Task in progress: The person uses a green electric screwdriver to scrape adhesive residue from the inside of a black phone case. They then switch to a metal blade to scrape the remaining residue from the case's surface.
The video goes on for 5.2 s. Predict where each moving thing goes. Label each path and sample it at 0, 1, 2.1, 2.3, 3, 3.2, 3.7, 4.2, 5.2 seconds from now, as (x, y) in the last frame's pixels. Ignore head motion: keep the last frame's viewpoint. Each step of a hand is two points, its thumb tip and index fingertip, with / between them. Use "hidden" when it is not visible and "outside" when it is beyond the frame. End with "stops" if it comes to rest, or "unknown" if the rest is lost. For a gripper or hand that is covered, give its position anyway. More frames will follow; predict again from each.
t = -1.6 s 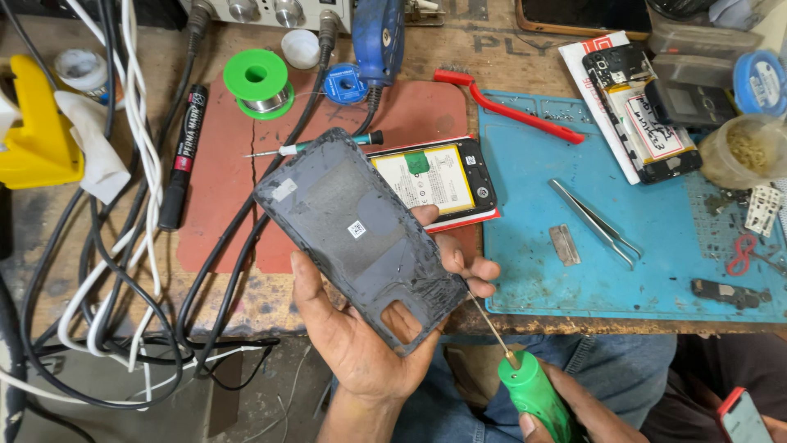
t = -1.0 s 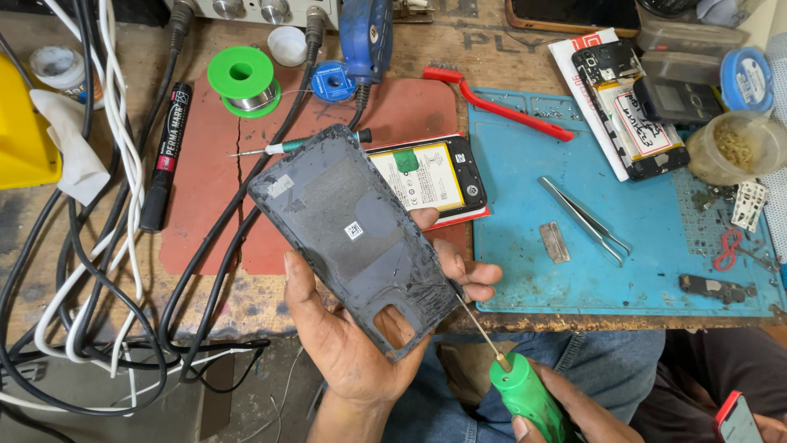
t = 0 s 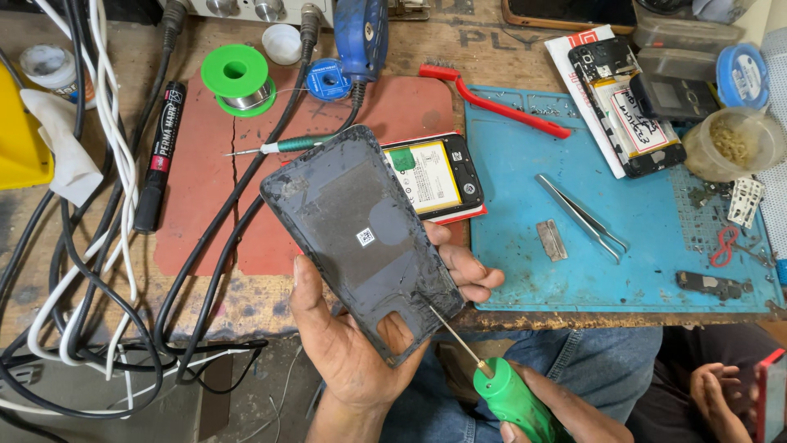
black phone back cover: (363, 244) (363, 242) (342, 246) (354, 257) (401, 263) (454, 282) (443, 286) (456, 277) (441, 291)
green electric screwdriver: (516, 402) (526, 393) (548, 384) (576, 375) (553, 342) (551, 322) (568, 306) (586, 321) (567, 374)
left hand: (291, 263)/(442, 233) (290, 261)/(437, 231) (265, 275)/(424, 227) (278, 291)/(431, 243) (338, 302)/(437, 246) (413, 369)/(482, 257) (378, 312)/(457, 259) (401, 325)/(476, 269) (404, 333)/(467, 268)
right hand: (507, 410)/(524, 365) (514, 402)/(532, 356) (554, 417)/(514, 368) (503, 384)/(554, 339) (485, 319)/(536, 294) (484, 308)/(536, 288) (505, 317)/(534, 276) (509, 325)/(552, 290) (497, 341)/(548, 328)

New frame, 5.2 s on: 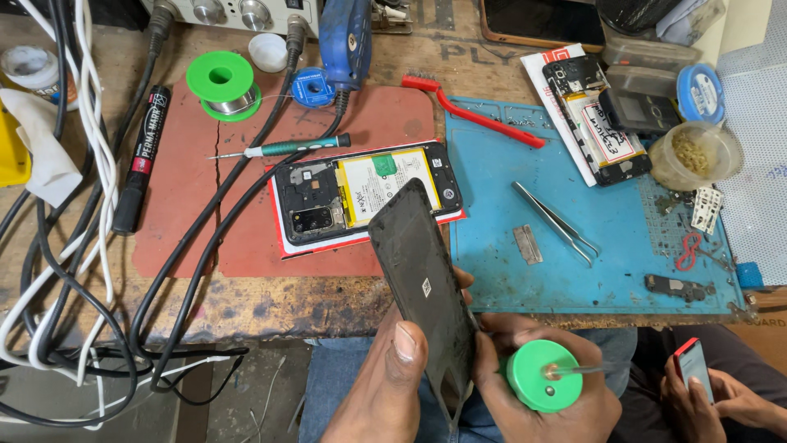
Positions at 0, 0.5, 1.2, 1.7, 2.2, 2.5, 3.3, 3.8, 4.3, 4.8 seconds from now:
black phone back cover: (424, 295) (430, 296) (426, 315) (412, 316) (381, 388) (348, 437) (328, 377) (318, 348) (321, 327) (365, 251)
green electric screwdriver: (544, 377) (570, 358) (569, 373) (584, 380) (554, 380) (559, 386) (684, 372) (510, 382) (521, 374) (534, 424)
left hand: (388, 333)/(449, 274) (442, 326)/(460, 314) (429, 340)/(454, 323) (441, 358)/(450, 336) (404, 407)/(447, 408) outside outside (351, 383)/(356, 302) (357, 356)/(360, 277) (279, 264)/(401, 192)
right hand: (478, 346)/(526, 332) (513, 368)/(541, 322) (501, 391)/(526, 349) (510, 376)/(551, 347) (498, 406)/(519, 363) (499, 408)/(521, 364) (628, 332)/(663, 346) (494, 355)/(506, 355) (530, 343)/(531, 328) (558, 409)/(530, 394)

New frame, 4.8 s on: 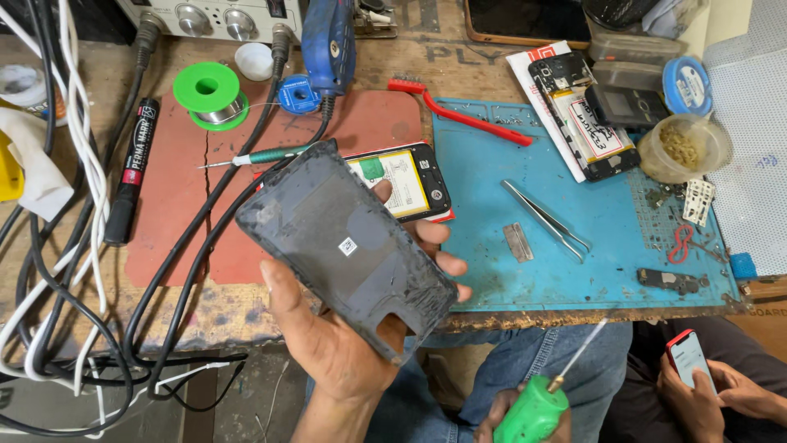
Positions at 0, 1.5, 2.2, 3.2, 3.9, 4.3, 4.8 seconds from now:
green electric screwdriver: (531, 415) (502, 406) (516, 396) (511, 384) (502, 379) (492, 373) (491, 370)
left hand: (257, 267)/(382, 188) (245, 247)/(376, 173) (247, 250)/(379, 179) (266, 261)/(414, 214) (250, 269)/(403, 205) (248, 270)/(392, 205) (238, 267)/(385, 201)
right hand: (554, 399)/(527, 385) (495, 417)/(497, 368) (507, 410)/(513, 360) (495, 400)/(501, 346) (495, 398)/(498, 345) (487, 384)/(497, 338) (489, 382)/(501, 339)

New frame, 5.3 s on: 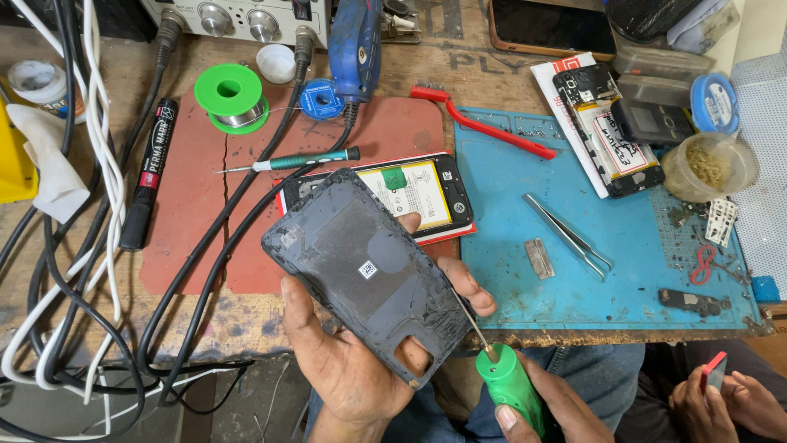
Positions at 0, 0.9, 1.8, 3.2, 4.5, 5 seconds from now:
black phone back cover: (366, 276) (390, 286) (395, 296) (392, 303) (409, 321) (417, 320)
green electric screwdriver: (512, 391) (540, 398) (531, 392) (533, 394) (534, 390) (537, 387)
left hand: (274, 288)/(415, 220) (303, 284)/(448, 243) (311, 289)/(448, 254) (311, 300)/(427, 247) (339, 327)/(439, 261) (348, 342)/(461, 271)
right hand: (510, 399)/(523, 359) (528, 412)/(542, 357) (523, 413)/(524, 355) (522, 406)/(532, 357) (530, 410)/(526, 350) (537, 409)/(536, 353)

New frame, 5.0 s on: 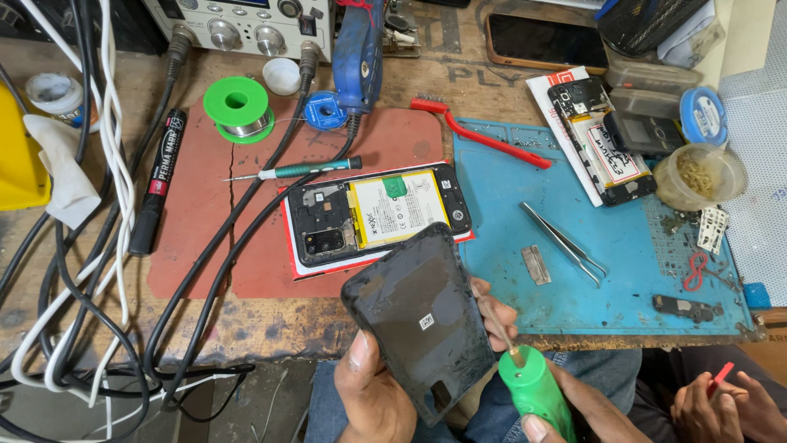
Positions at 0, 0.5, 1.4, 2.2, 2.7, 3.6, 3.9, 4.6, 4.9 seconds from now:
black phone back cover: (419, 322) (409, 321) (411, 337) (422, 360) (421, 364) (381, 378) (375, 384) stops
green electric screwdriver: (536, 394) (534, 401) (571, 406) (538, 399) (534, 397) (592, 383) (583, 381) (565, 387) (559, 384)
left hand: (353, 343)/(461, 276) (336, 323)/(447, 265) (347, 323)/(452, 277) (407, 377)/(440, 254) (408, 376)/(445, 260) (370, 312)/(488, 321) (362, 318)/(470, 278) (351, 327)/(465, 326) (348, 329)/(465, 319)
right hand: (536, 416)/(535, 360) (540, 425)/(537, 372) (560, 427)/(554, 361) (532, 412)/(544, 365) (532, 413)/(546, 364) (576, 403)/(588, 344) (565, 395)/(586, 340) (551, 408)/(562, 345) (548, 403)/(560, 344)

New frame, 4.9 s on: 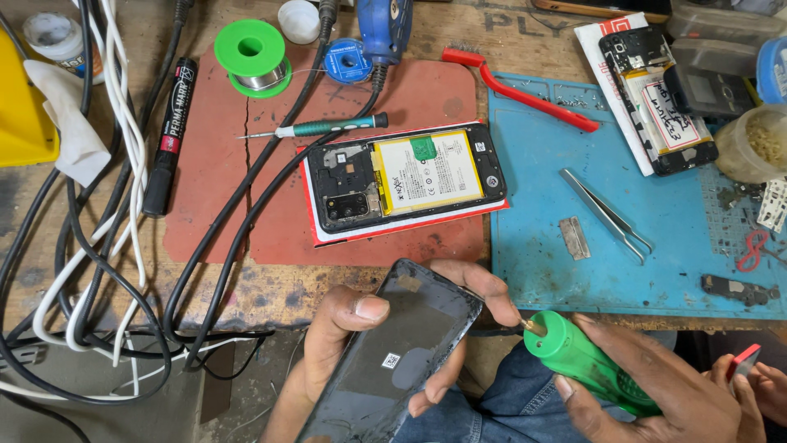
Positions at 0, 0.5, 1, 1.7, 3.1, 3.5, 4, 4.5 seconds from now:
black phone back cover: (389, 361) (395, 370) (407, 411) (410, 395) (548, 276) (563, 263) (555, 253) (546, 255)
green electric screwdriver: (587, 361) (585, 368) (595, 387) (599, 386) (705, 266) stops
metal tweezers: (607, 214) (607, 214) (607, 214) (607, 214) (625, 201) (574, 305) (568, 296) (556, 275)
left hand: (365, 301)/(493, 292) (377, 315)/(503, 300) (385, 356)/(521, 338) (372, 343)/(482, 261) (521, 342)/(499, 266) (516, 338)/(450, 194) (513, 328)/(435, 186) (498, 313)/(451, 174)
right hand: (573, 379)/(590, 319) (572, 396)/(588, 327) (575, 415)/(592, 349) (577, 408)/(596, 342) (640, 225)/(656, 196) (543, 308)/(544, 288) (530, 300)/(554, 279) (521, 282)/(541, 263)

